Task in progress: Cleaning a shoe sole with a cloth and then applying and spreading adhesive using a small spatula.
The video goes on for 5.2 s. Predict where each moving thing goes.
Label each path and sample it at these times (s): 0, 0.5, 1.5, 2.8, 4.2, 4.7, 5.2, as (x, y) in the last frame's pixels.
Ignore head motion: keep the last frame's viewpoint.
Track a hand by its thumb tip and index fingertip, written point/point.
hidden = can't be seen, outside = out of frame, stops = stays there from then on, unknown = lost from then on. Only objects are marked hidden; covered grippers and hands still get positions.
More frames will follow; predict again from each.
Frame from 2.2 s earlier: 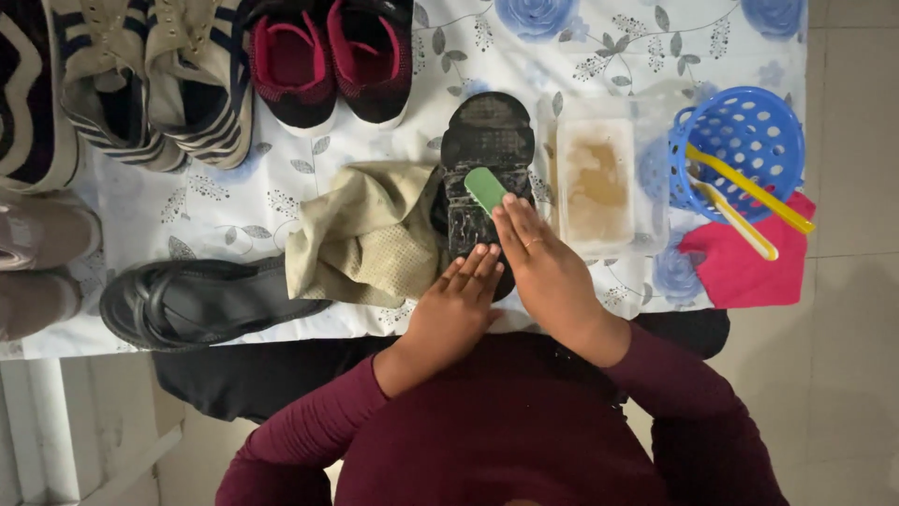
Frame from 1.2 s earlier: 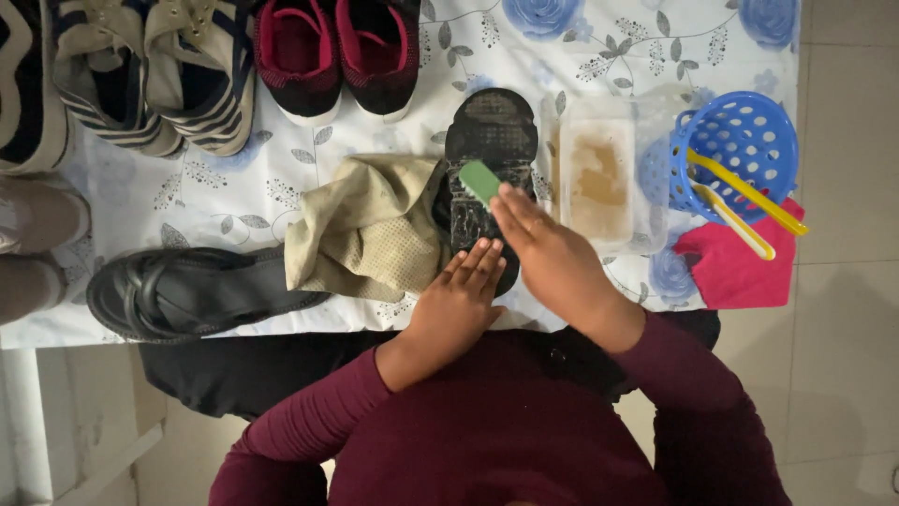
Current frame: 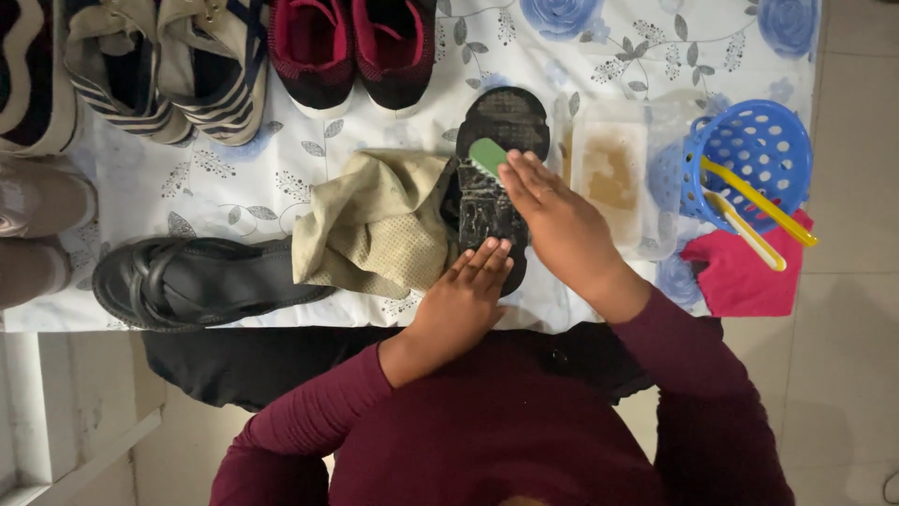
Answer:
small green scrub brush: (490, 159) (500, 161) (494, 173) (497, 174) (543, 162) (528, 162) (525, 194)
left hand: (501, 308)/(508, 257) (502, 309)/(510, 257) (499, 310)/(510, 256) (502, 313)/(512, 257) (516, 323)/(512, 256) stops
right hand: (540, 206)/(503, 164) (548, 207)/(512, 168) (535, 216)/(507, 182) (536, 229)/(508, 179) (573, 201)/(553, 166) (540, 226)/(531, 174) (543, 273)/(532, 208)

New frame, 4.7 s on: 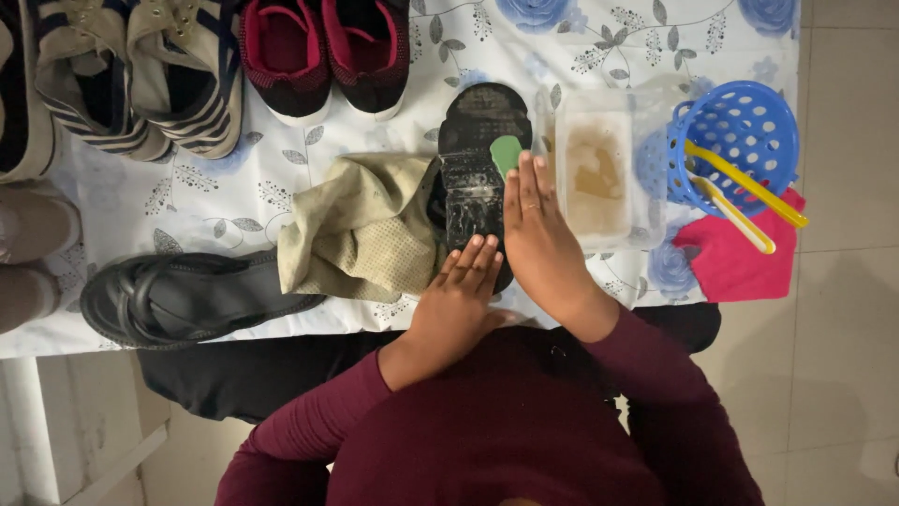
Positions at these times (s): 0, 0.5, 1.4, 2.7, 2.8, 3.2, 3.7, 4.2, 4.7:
small green scrub brush: (507, 157) (507, 189) (504, 192) (508, 233) (492, 224) (472, 224) (449, 230) (498, 230) (498, 235)
left hand: (508, 316)/(499, 252) (512, 317)/(499, 252) (513, 319)/(503, 254) (508, 328)/(499, 268) stops
right hand: (524, 221)/(512, 169) (531, 268)/(514, 203) (528, 266)/(506, 204) (549, 277)/(514, 238) (541, 266)/(498, 231) (536, 237)/(480, 224) (494, 245)/(459, 232) (551, 239)/(505, 226) (553, 243)/(502, 230)

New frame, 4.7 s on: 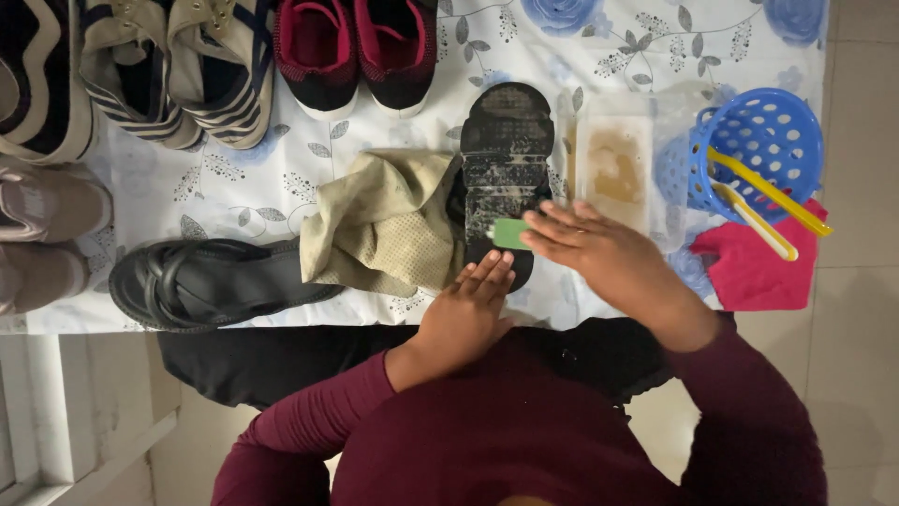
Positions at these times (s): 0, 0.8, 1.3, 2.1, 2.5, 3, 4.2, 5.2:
small green scrub brush: (513, 235) (528, 238) (469, 231) (466, 229) (515, 228) (482, 191) (508, 197) (517, 185)
right hand: (567, 244)/(517, 229) (583, 249)/(534, 233) (506, 250)/(476, 228) (516, 247)/(476, 228) (575, 247)/(523, 222) (525, 227)/(487, 197) (547, 223)/(514, 196) (531, 251)/(521, 193)

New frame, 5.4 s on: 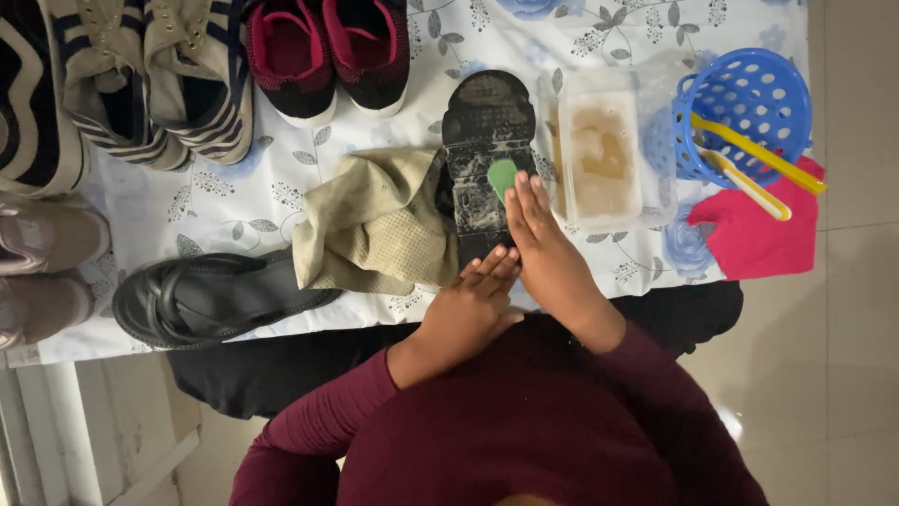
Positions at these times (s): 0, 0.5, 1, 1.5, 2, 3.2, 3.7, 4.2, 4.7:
small green scrub brush: (503, 179) (506, 185) (503, 207) (459, 231) (490, 226) (500, 225) (492, 243) (504, 252) (489, 275)
left hand: (520, 315)/(516, 266) (519, 314)/(515, 266) (520, 312)/(516, 266) (518, 313)/(515, 276) (509, 259)/(502, 237) (507, 255)/(485, 209) stops
right hand: (527, 245)/(508, 188) (539, 239)/(514, 188) (545, 249)/(504, 216) (519, 243)/(470, 235) (533, 250)/(504, 249) (544, 251)/(505, 229) (539, 262)/(495, 247) (559, 260)/(513, 252) (540, 279)/(496, 277)

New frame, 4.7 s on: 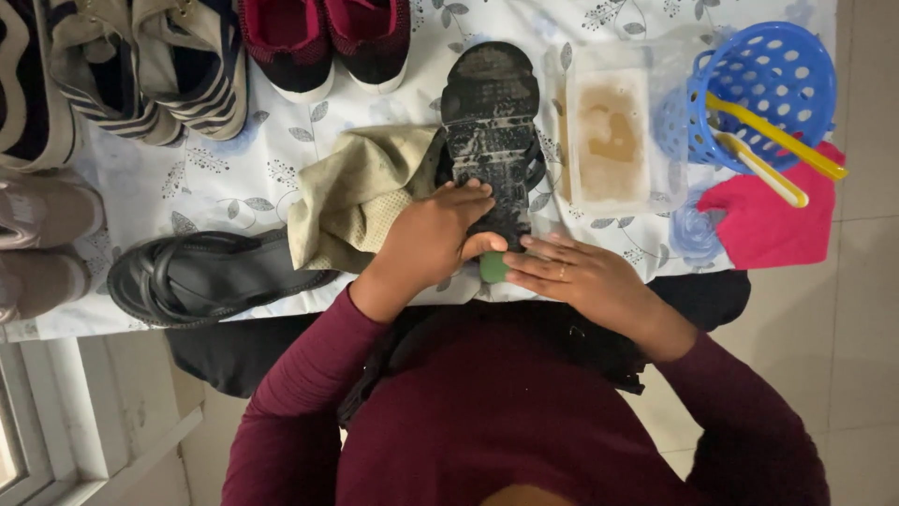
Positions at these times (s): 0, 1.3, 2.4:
small green scrub brush: (494, 267) (519, 239) (489, 265)
right hand: (547, 272)/(502, 270) (567, 266)/(521, 256) (535, 289)/(501, 264)

